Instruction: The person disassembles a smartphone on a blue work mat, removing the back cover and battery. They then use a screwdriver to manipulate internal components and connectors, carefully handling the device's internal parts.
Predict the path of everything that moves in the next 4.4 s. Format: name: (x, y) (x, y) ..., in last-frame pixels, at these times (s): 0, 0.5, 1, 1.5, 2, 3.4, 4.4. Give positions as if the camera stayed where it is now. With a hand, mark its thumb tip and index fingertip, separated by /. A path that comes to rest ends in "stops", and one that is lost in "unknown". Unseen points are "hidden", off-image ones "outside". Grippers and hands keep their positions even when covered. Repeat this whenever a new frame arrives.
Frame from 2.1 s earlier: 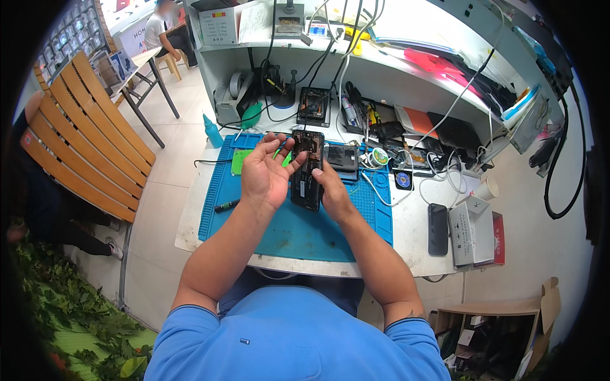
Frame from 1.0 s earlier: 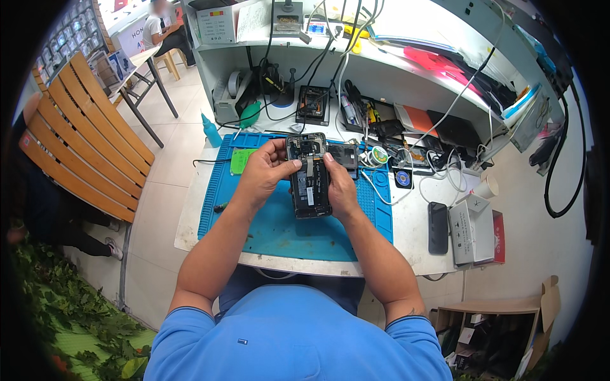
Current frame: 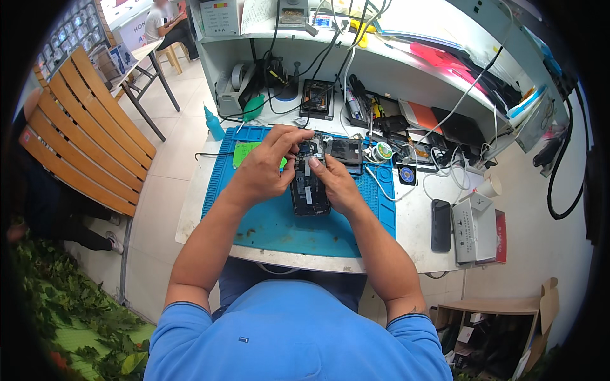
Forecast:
opened black smartphone: (309, 175) (310, 181) (310, 183) (318, 166) (324, 161) stops
left hand: (291, 160)/(310, 132) (292, 162)/(316, 143) (293, 165)/(305, 148) (301, 178)/(297, 150) (306, 186)/(303, 160) (303, 188)/(306, 162) (306, 186)/(306, 176)
right hand: (314, 158)/(301, 156) (319, 152)/(301, 161) (322, 150)/(302, 162) (350, 140)/(314, 141) (358, 142)/(323, 140) (365, 141)/(325, 137) (356, 142)/(315, 142)

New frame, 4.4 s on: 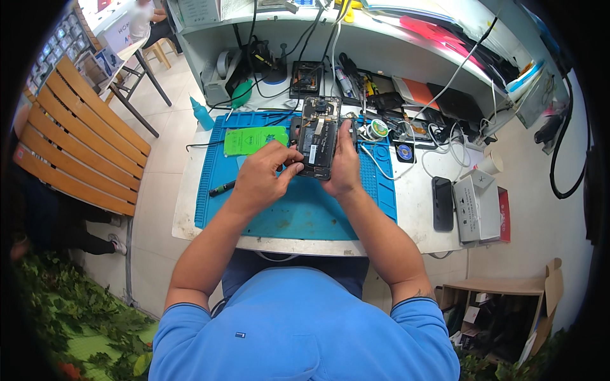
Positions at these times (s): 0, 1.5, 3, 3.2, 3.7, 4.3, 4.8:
opened black smartphone: (318, 138) (317, 140) (313, 140) (310, 140) stops
left hand: (300, 169)/(299, 159) (300, 170)/(302, 160) (295, 166)/(296, 159) (295, 167)/(294, 163) (293, 170)/(290, 167) (288, 174)/(287, 167) (298, 170)/(295, 167)
right hand: (349, 121)/(306, 123) (344, 127)/(307, 129) (335, 126)/(304, 131) (331, 127)/(303, 132) (323, 129)/(298, 135) (329, 126)/(298, 130) (328, 127)/(302, 125)

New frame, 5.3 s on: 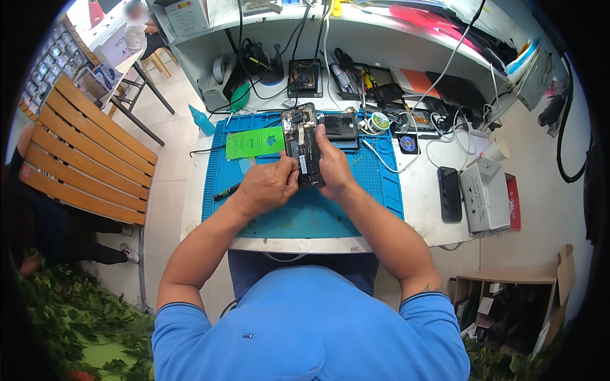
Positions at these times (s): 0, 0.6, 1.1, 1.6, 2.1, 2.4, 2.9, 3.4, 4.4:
opened black smartphone: (302, 145) (308, 140) (307, 141) (313, 140) (319, 138) (315, 139) (314, 139) (315, 137) (320, 135)
right hand: (321, 126)/(289, 136) (329, 121)/(297, 129) (328, 123)/(296, 131) (332, 122)/(306, 127) (337, 120)/(311, 125) (335, 120)/(309, 126) (333, 119)/(306, 126) (333, 119)/(303, 125) (340, 115)/(311, 123)

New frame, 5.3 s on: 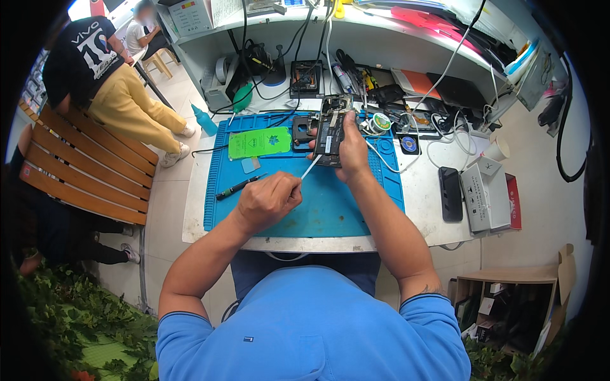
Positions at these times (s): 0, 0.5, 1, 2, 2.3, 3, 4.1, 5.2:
opened black smartphone: (332, 130) (336, 129) (338, 127) (353, 119) (353, 118) (347, 123) (353, 121) (361, 118)
white stretchy adhesive strip: (311, 168) (312, 168) (312, 168) (317, 166) (315, 170) (297, 191) (278, 203) (256, 206)
left hand: (292, 186)/(293, 184) (288, 189)/(291, 187) (288, 193)/(290, 190) (285, 203)/(286, 198) (279, 210)/(280, 206) (252, 241)/(252, 237) (212, 268)/(208, 267) (167, 286)/(163, 284)
right hand: (352, 111)/(327, 118) (356, 109)/(331, 116) (360, 108)/(334, 114) (376, 101)/(345, 109) (376, 100)/(346, 109) (369, 103)/(341, 111) (376, 103)/(346, 112) (383, 101)/(352, 108)

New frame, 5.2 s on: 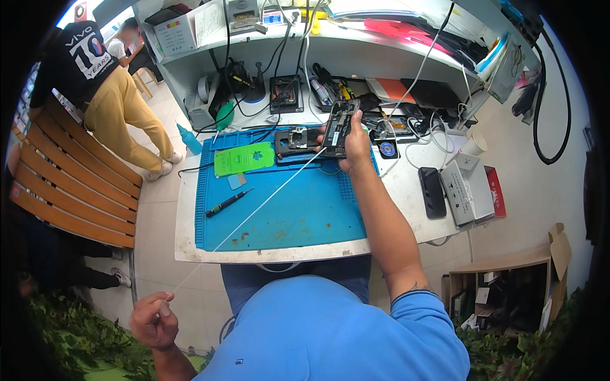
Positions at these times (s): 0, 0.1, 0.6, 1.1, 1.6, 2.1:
white stretchy adhesive strip: (246, 220) (246, 220) (228, 223) (217, 231) (213, 228) (209, 227)
left hand: (165, 304)/(160, 302) (162, 306)/(156, 303) (130, 316)/(127, 312) (117, 325)/(114, 322) (106, 325)/(103, 321) (96, 327)/(92, 322)

